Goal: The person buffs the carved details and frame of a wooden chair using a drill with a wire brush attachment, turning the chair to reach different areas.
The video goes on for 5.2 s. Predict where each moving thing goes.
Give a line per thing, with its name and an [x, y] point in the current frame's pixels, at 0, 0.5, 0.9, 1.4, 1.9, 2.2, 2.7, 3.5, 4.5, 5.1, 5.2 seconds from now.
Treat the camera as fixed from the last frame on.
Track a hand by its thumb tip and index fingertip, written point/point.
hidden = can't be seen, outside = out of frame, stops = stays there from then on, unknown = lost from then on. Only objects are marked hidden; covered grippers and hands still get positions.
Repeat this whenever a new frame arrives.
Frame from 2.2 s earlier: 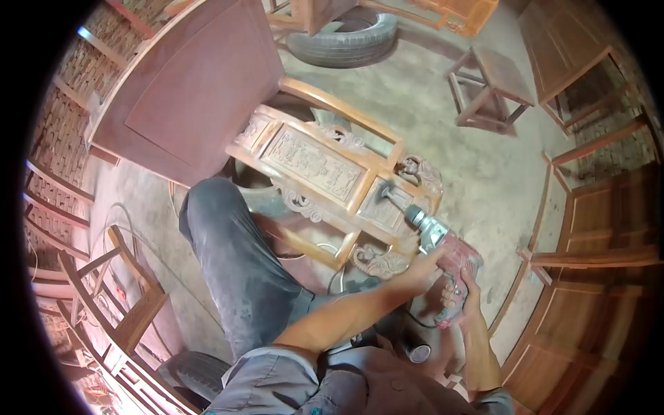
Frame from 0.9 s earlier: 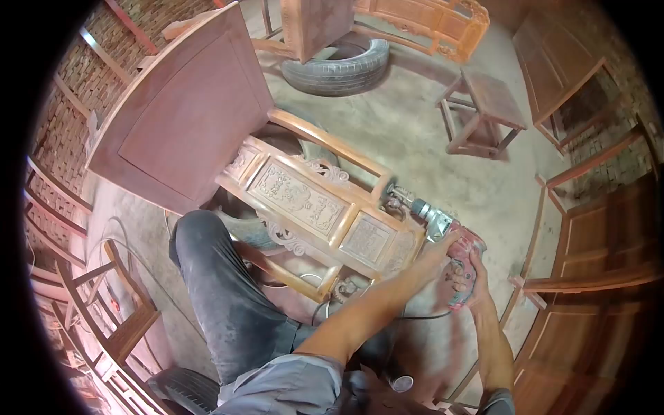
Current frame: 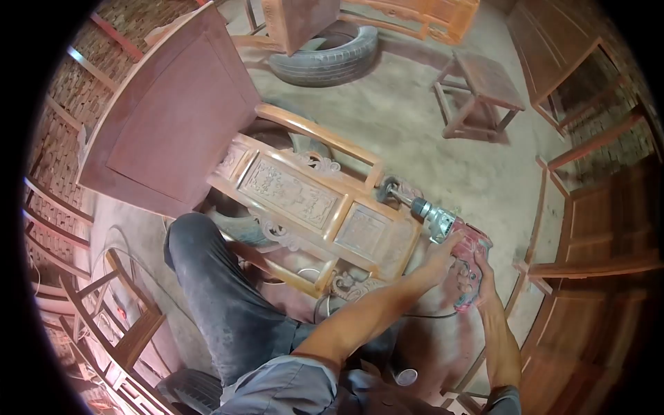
red electric drill with wire brush: [453, 230] [462, 225] [464, 227] [466, 223] [468, 231] [465, 227] [472, 241] [465, 249] [470, 263] [471, 281] [467, 293]
left hand: [461, 235]/[462, 234] [466, 227]/[472, 230] [468, 234]/[471, 231] [471, 232]/[474, 227] [474, 237]/[477, 237] [470, 233]/[474, 231] [474, 250]/[477, 247] [470, 264]/[475, 256] [473, 272]/[478, 269] [472, 296]/[480, 288] [471, 299]/[478, 298]
right hand: [479, 251]/[466, 263] [486, 243]/[471, 253] [489, 244]/[477, 255] [491, 244]/[478, 253] [492, 251]/[478, 263] [489, 247]/[474, 259] [493, 264]/[477, 277] [487, 274]/[473, 291] [493, 286]/[479, 301] [496, 302]/[480, 317] [493, 311]/[476, 323]

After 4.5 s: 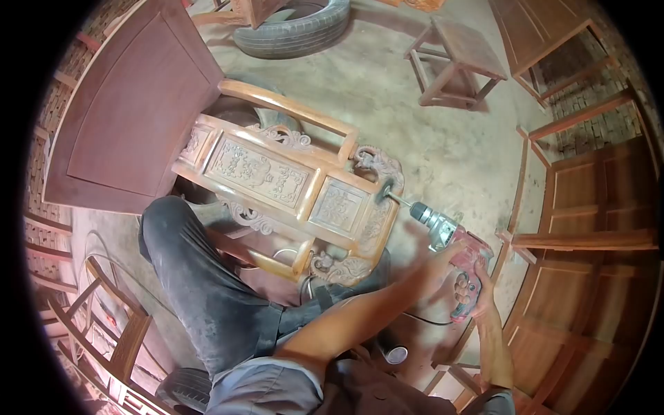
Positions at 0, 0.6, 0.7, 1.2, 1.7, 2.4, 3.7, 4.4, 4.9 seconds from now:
red electric drill with wire brush: [454, 237] [456, 256] [453, 269] [450, 244] [465, 234] [439, 283] [431, 286] [427, 320] [420, 321]
left hand: [458, 246]/[463, 243] [459, 272]/[466, 263] [458, 276]/[465, 273] [453, 254]/[458, 252] [471, 246]/[476, 236] [445, 291]/[450, 288] [436, 298]/[442, 292] [380, 360]/[368, 351] [330, 338]/[314, 333]
right hand: [480, 261]/[466, 276] [484, 278]/[467, 293] [482, 287]/[464, 300] [476, 270]/[458, 279] [494, 252]/[483, 264] [467, 303]/[449, 312] [457, 307]/[438, 316] [455, 339]/[435, 345] [445, 342]/[426, 346]

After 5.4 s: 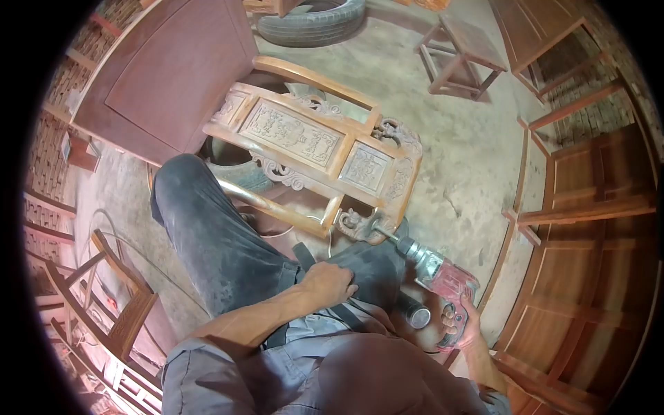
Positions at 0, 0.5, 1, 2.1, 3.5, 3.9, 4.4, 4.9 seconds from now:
red electric drill with wire brush: [439, 274] [440, 275] [433, 266] [418, 256] [417, 263] [420, 260] [426, 269] [415, 272]
right hand: [466, 293]/[449, 300] [468, 296]/[450, 305] [461, 287]/[443, 294] [447, 275]/[428, 280] [448, 281]/[432, 297] [450, 280]/[432, 291] [457, 289]/[439, 299] [446, 291]/[432, 311]

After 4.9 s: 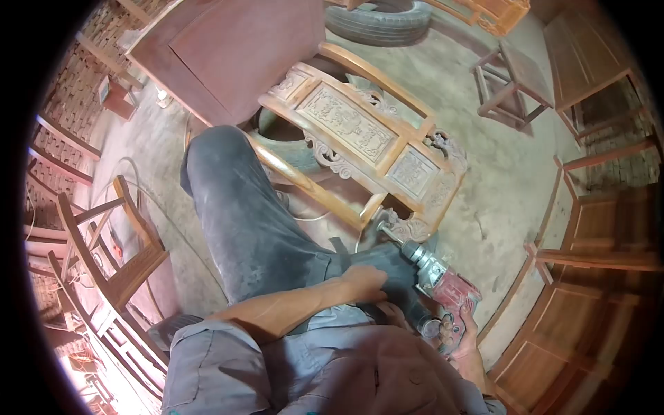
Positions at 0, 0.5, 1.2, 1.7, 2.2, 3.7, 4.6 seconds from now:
red electric drill with wire brush: [441, 281] [433, 283] [444, 291] [449, 292] [455, 290] [447, 277] [435, 272]
left hand: [383, 296]/[375, 289] [372, 285]/[361, 283] [374, 289]/[362, 285] [375, 292]/[364, 285] [376, 292]/[368, 285] stops
right hand: [467, 305]/[449, 322] [457, 309]/[440, 315] [469, 316]/[449, 331] [469, 318]/[449, 328] [475, 318]/[454, 324] [470, 302]/[450, 308] [462, 293]/[444, 296]

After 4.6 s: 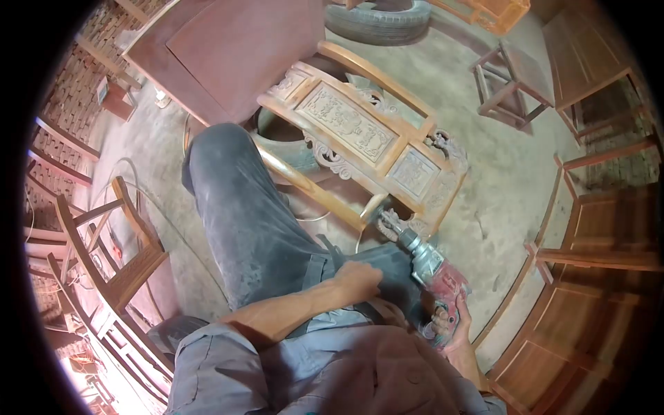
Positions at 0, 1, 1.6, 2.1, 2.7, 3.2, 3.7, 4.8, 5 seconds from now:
red electric drill with wire brush: [436, 273] [413, 233] [393, 197] [396, 170] [375, 121] [331, 34] outside [123, 33] outside
left hand: [377, 294]/[370, 285] [287, 276]/[289, 269] [239, 233]/[243, 222] [235, 207]/[250, 205] [170, 223]/[198, 225] [174, 215]/[212, 193] unknown
right hand: [463, 294]/[445, 297] [442, 258]/[421, 263] [422, 223]/[402, 230] [418, 200]/[394, 203] [403, 141]/[377, 151] [431, 43]/[363, 43] unknown

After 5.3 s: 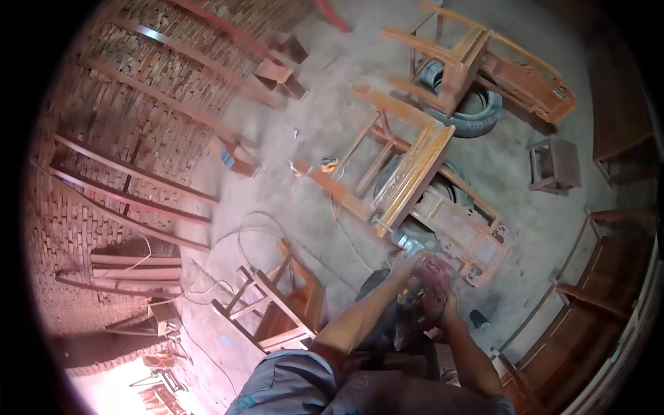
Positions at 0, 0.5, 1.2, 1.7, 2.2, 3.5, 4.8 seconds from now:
red electric drill with wire brush: [423, 259] [450, 210] [442, 218] [443, 228] [445, 206] [446, 201] [440, 216]
left hand: [422, 252]/[420, 252] [452, 212]/[450, 206] [414, 242]/[419, 234] [274, 149]/[330, 167] [141, 232]/[264, 171] [166, 369]/[271, 314] [161, 345]/[207, 297]
right hand: [443, 281]/[431, 285] [468, 237]/[451, 245] [459, 234]/[444, 248] [464, 245]/[452, 256] [469, 222]/[460, 236] [469, 215]/[460, 233] [467, 227]/[455, 245]

